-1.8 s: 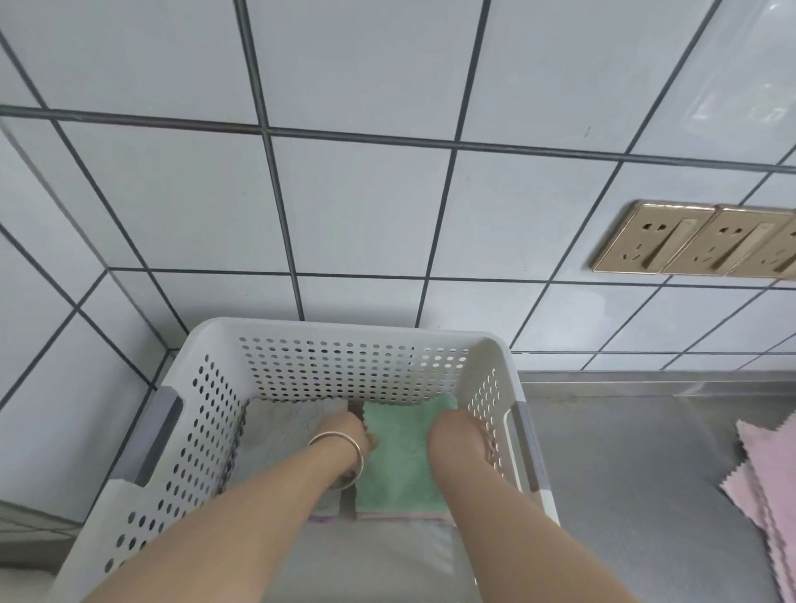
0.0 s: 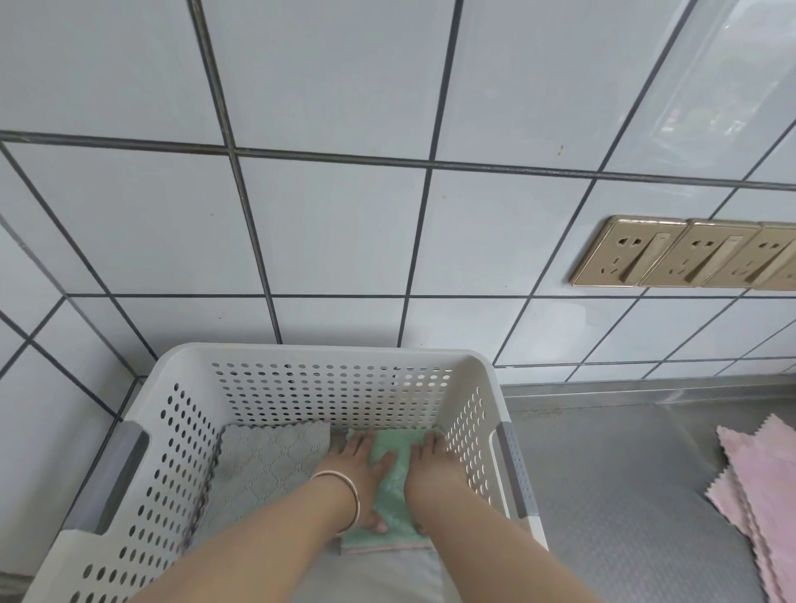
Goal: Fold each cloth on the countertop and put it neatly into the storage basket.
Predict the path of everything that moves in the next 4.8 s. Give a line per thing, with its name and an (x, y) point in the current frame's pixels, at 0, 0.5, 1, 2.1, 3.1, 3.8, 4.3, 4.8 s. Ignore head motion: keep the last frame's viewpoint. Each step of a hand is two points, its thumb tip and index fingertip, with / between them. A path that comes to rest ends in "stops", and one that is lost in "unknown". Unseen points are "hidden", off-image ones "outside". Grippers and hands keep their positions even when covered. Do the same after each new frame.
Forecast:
green and pink cloth: (771, 497) (771, 497) (771, 497) (771, 497) (788, 559) outside (793, 542) (657, 543)
left hand: (385, 520)/(396, 439) (387, 516)/(398, 440) (385, 449)/(381, 474) outside outside outside outside (672, 477)/(655, 464)
right hand: (418, 483)/(422, 428) (412, 472)/(418, 428) (395, 456)/(395, 443) outside outside outside outside outside

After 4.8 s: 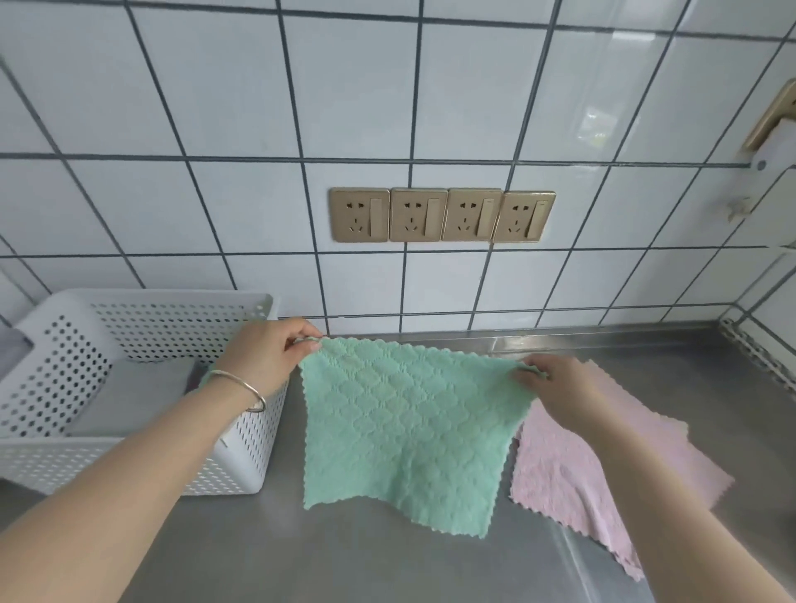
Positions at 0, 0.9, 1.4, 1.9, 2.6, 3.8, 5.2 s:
green and pink cloth: (408, 429) (400, 466) (398, 496) (398, 504) (395, 502) (398, 495) (392, 578)
left hand: (317, 339)/(319, 336) (302, 521)/(316, 522) (306, 587)/(312, 585) (318, 435)/(314, 434) (312, 420)/(311, 426) outside/(338, 565) (295, 597)/outside
right hand: (517, 367)/(523, 381) (492, 518)/(476, 517) (481, 579)/(476, 569) (487, 457)/(479, 470) (478, 433)/(474, 442) (483, 592)/(456, 571) outside

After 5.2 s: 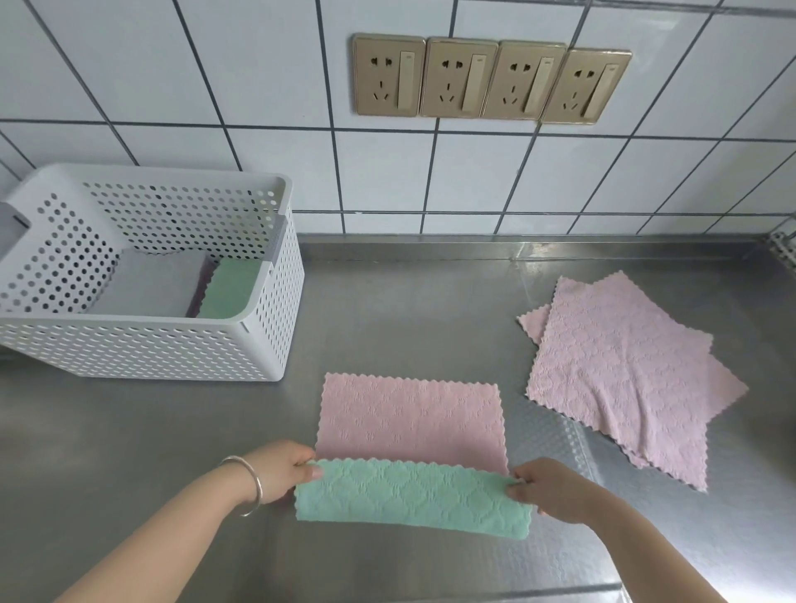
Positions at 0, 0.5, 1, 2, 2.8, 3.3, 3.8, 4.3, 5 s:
green and pink cloth: (412, 458) (416, 433) (415, 430) (417, 426) (413, 426) (413, 426) (416, 422) (389, 415) (390, 414)
left hand: (322, 468)/(305, 484) (335, 391)/(336, 388) (337, 378)/(328, 375) (342, 411)/(341, 385) (378, 430)/(370, 397) (434, 450)/(422, 412) (444, 445)/(439, 388) (415, 385)/(410, 369) (382, 377)/(381, 383)
right hand: (508, 492)/(527, 501) (500, 411)/(504, 421) (493, 395)/(497, 408) (503, 410)/(506, 408) (453, 433)/(472, 411) (497, 431)/(522, 408) (483, 447)/(483, 431) (418, 475)/(412, 425) (412, 482)/(400, 418)

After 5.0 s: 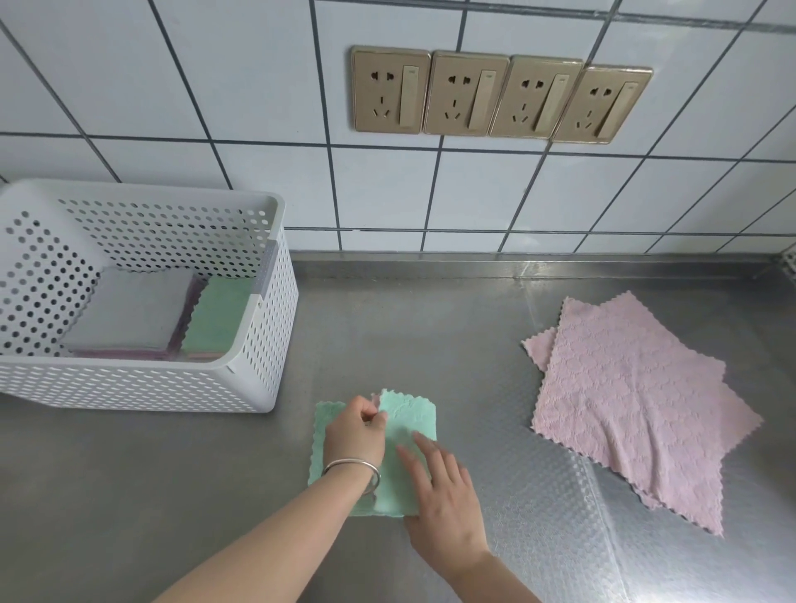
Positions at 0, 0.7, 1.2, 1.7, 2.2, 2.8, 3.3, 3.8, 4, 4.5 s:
green and pink cloth: (388, 453) (361, 456) (356, 455) (359, 454) (359, 454) (360, 457) (371, 478) (402, 468) (371, 453) (75, 327)
left hand: (379, 411)/(378, 420) (322, 424)/(313, 417) (316, 422)/(328, 417) (310, 427)/(319, 412) (356, 461)/(341, 414) (309, 436)/(301, 435) (344, 461)/(328, 473) (361, 433)/(354, 468) (308, 422)/(308, 449) (23, 302)/(71, 320)
right hand: (410, 528)/(398, 456) (390, 544)/(371, 465) (383, 525)/(370, 475) (383, 492)/(374, 454) (380, 459)/(391, 410) (412, 440)/(421, 415) (401, 468)/(405, 489) (436, 442)/(424, 461) (423, 425)/(426, 457) (199, 302)/(205, 343)

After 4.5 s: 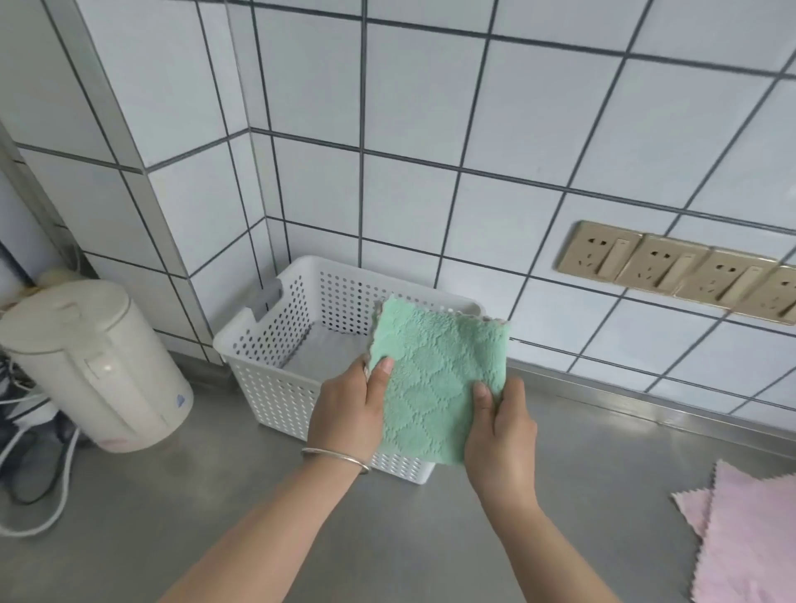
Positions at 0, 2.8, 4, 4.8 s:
green and pink cloth: (437, 379) (331, 342) (510, 407) (510, 407)
left hand: (385, 351)/(385, 367) (310, 328)/(316, 330) outside/(732, 594) outside
right hand: (484, 380)/(490, 412) (368, 357)/(373, 357) outside outside

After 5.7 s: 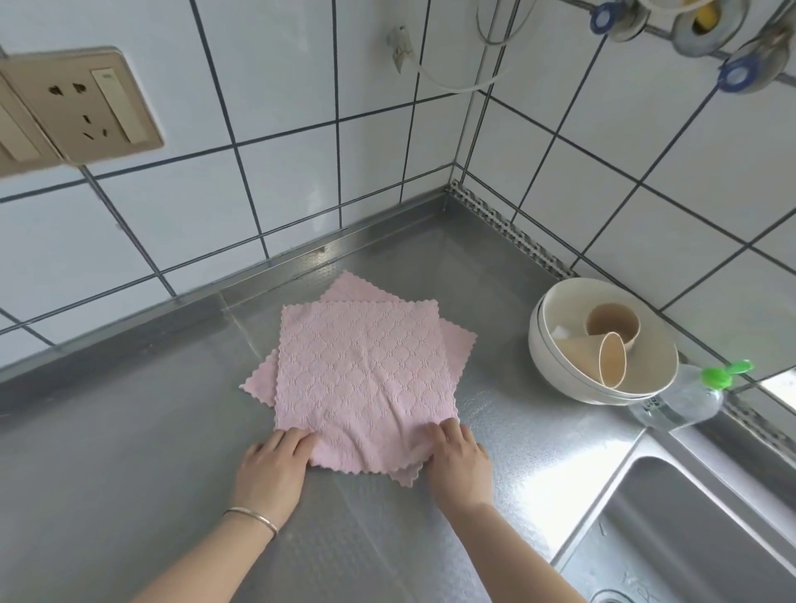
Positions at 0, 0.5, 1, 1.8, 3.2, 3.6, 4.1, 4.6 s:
green and pink cloth: (364, 383) (360, 367) (145, 519) outside outside outside outside outside
left hand: (297, 463)/(309, 451) (266, 418)/(274, 413) outside outside outside outside outside outside
right hand: (438, 485)/(430, 456) (466, 405)/(436, 381) (259, 397)/(243, 397) (180, 537)/(164, 541) (120, 572)/(154, 493) outside outside outside

